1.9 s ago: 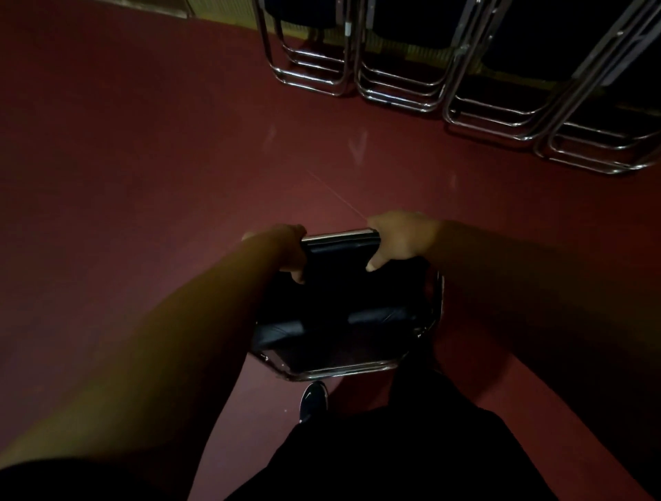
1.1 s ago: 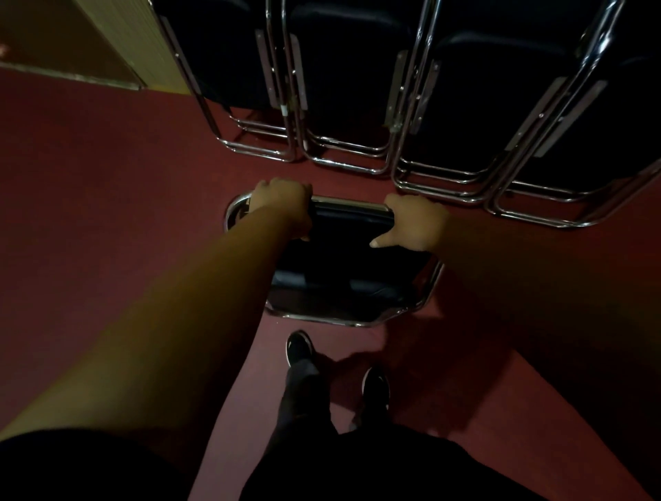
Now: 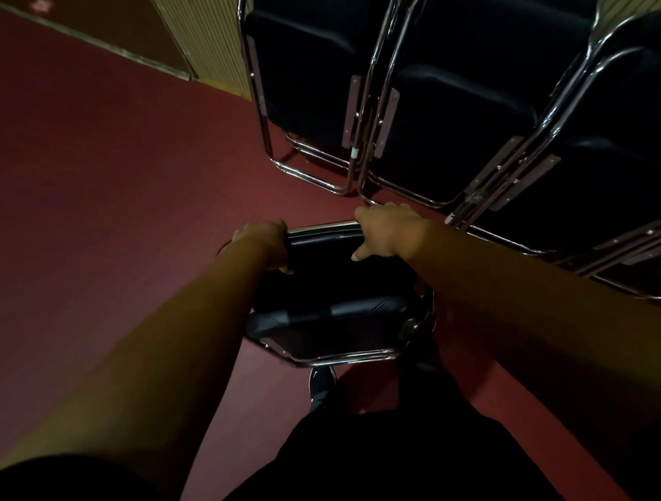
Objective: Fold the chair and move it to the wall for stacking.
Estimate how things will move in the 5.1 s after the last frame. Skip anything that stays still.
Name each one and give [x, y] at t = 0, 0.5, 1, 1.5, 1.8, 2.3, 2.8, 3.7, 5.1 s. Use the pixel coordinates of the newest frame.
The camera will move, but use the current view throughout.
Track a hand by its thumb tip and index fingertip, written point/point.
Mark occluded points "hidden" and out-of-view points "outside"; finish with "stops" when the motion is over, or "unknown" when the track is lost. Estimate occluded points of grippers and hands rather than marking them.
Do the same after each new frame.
black folding chair with chrome frame: [336, 294] [422, 221] [487, 125] [481, 95] [474, 95] [476, 96] [499, 76] [426, 143] hidden
left hand: [296, 277]/[283, 241] [403, 190]/[389, 165] [469, 87]/[464, 62] [471, 55]/[468, 33] [463, 61]/[463, 29] [457, 63]/[458, 29] [467, 25]/[457, 16] [132, 114]/[141, 129] outside
right hand: [352, 261]/[365, 226] [458, 190]/[454, 167] [518, 101]/[524, 84] [520, 71]/[534, 57] [517, 69]/[531, 48] [514, 69]/[528, 47] [529, 24]/[536, 11] [156, 68]/[176, 85] outside

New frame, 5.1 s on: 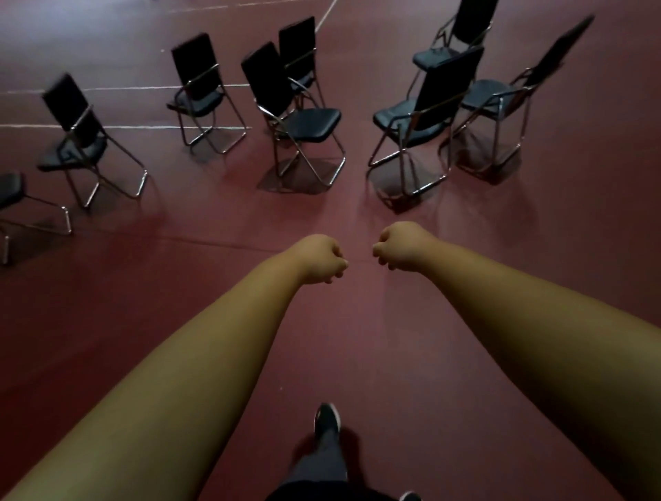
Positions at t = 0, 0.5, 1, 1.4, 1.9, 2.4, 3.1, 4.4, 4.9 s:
black folding chair with chrome frame: [294, 116] [294, 116] [294, 116] [294, 116] [294, 116] [294, 116] [294, 116] [304, 119] [306, 128]
left hand: [340, 263]/[338, 273] [283, 166]/[284, 173] [258, 119]/[259, 125] [254, 86]/[255, 92] [256, 74]/[257, 78] [252, 50]/[253, 54] [253, 37]/[254, 41] [278, 58]/[279, 60] [271, 89]/[264, 92]
right hand: [380, 252]/[381, 262] [311, 155]/[314, 162] [274, 112]/[276, 119] [272, 79]/[275, 85] [266, 63]/[270, 67] [262, 44]/[265, 49] [270, 41]/[271, 45] [289, 47]/[299, 52] [293, 48]/[301, 53]

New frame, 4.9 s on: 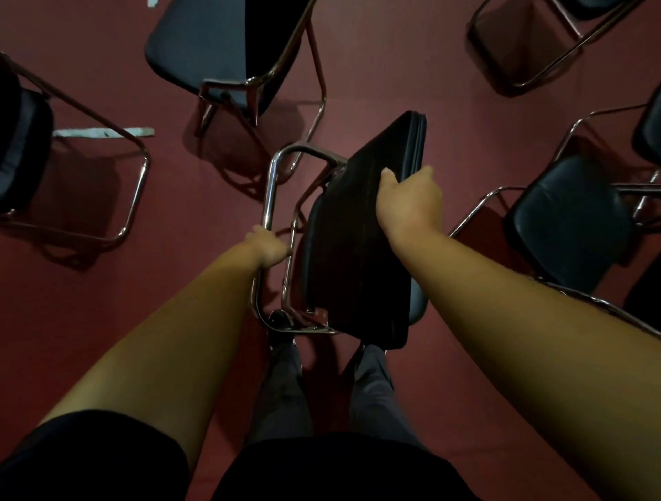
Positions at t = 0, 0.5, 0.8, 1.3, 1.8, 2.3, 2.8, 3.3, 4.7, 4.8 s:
black folding chair with chrome frame: [351, 243] [375, 244] [408, 249] [452, 257] [469, 268] [437, 257] [353, 233] [331, 221] [343, 247] [350, 246]
left hand: [290, 248]/[256, 233] [321, 240]/[299, 229] [377, 210]/[372, 231] [526, 219]/[506, 239] [556, 235]/[541, 249] [515, 171]/[475, 210] [342, 159]/[325, 203] [317, 156]/[295, 184] [339, 250]/[309, 210] [347, 237]/[322, 198]
right hand: [394, 165]/[417, 172] [435, 168]/[463, 166] [489, 176]/[511, 179] [551, 181]/[560, 190] [622, 181]/[576, 203] [549, 164]/[488, 184] [420, 208]/[427, 208] [385, 236]/[381, 238] [377, 228]/[384, 186] [388, 223]/[398, 180]

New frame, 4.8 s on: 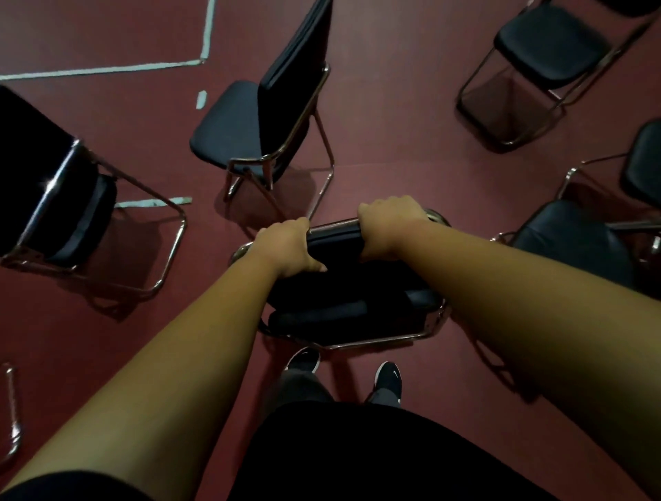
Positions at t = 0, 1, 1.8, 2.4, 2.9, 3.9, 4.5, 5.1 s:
black folding chair with chrome frame: [349, 287] [429, 372] outside outside outside outside hidden hidden
left hand: [326, 271]/[306, 241] [446, 337]/[477, 313] outside outside outside outside unknown
right hand: [358, 258]/[366, 224] [463, 373]/[513, 385] outside outside outside outside unknown

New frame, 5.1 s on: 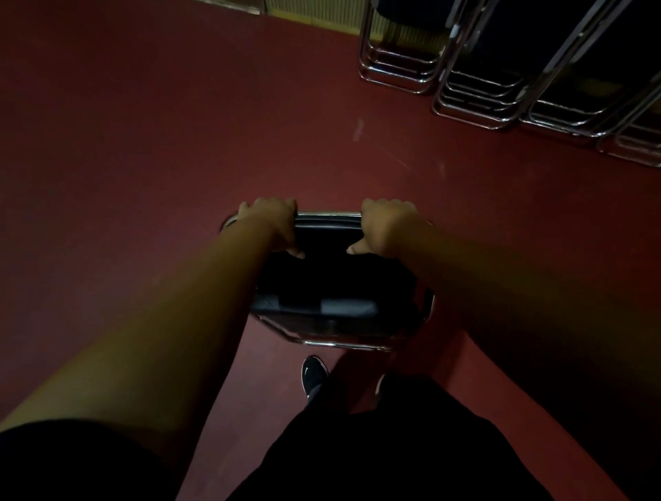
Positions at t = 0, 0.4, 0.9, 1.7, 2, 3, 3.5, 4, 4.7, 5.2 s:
black folding chair with chrome frame: [336, 284] [346, 256] [396, 172] [415, 53] [386, 45] outside outside outside outside outside
left hand: [306, 259]/[290, 218] [317, 219]/[301, 190] [400, 115]/[381, 93] outside outside outside outside outside outside outside
right hand: [347, 252]/[371, 216] [357, 209]/[374, 182] [433, 116]/[441, 102] outside outside outside outside outside outside outside

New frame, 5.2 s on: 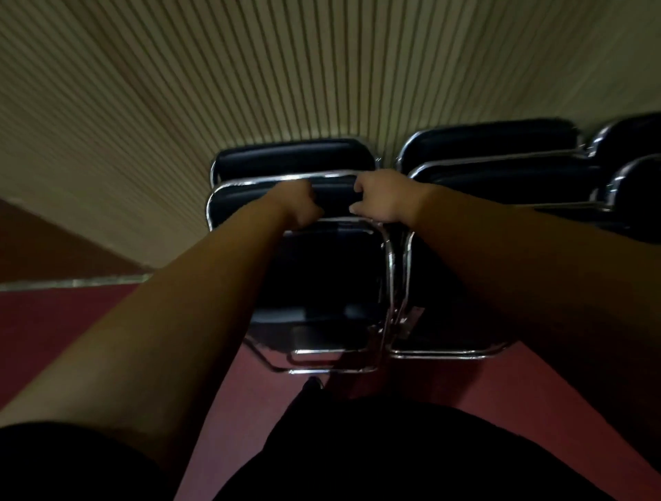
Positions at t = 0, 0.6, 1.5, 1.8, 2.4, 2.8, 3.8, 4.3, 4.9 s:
left hand: [323, 215]/[310, 214] [575, 246]/[561, 245] unknown
right hand: [352, 210]/[362, 194] outside/[643, 261] unknown

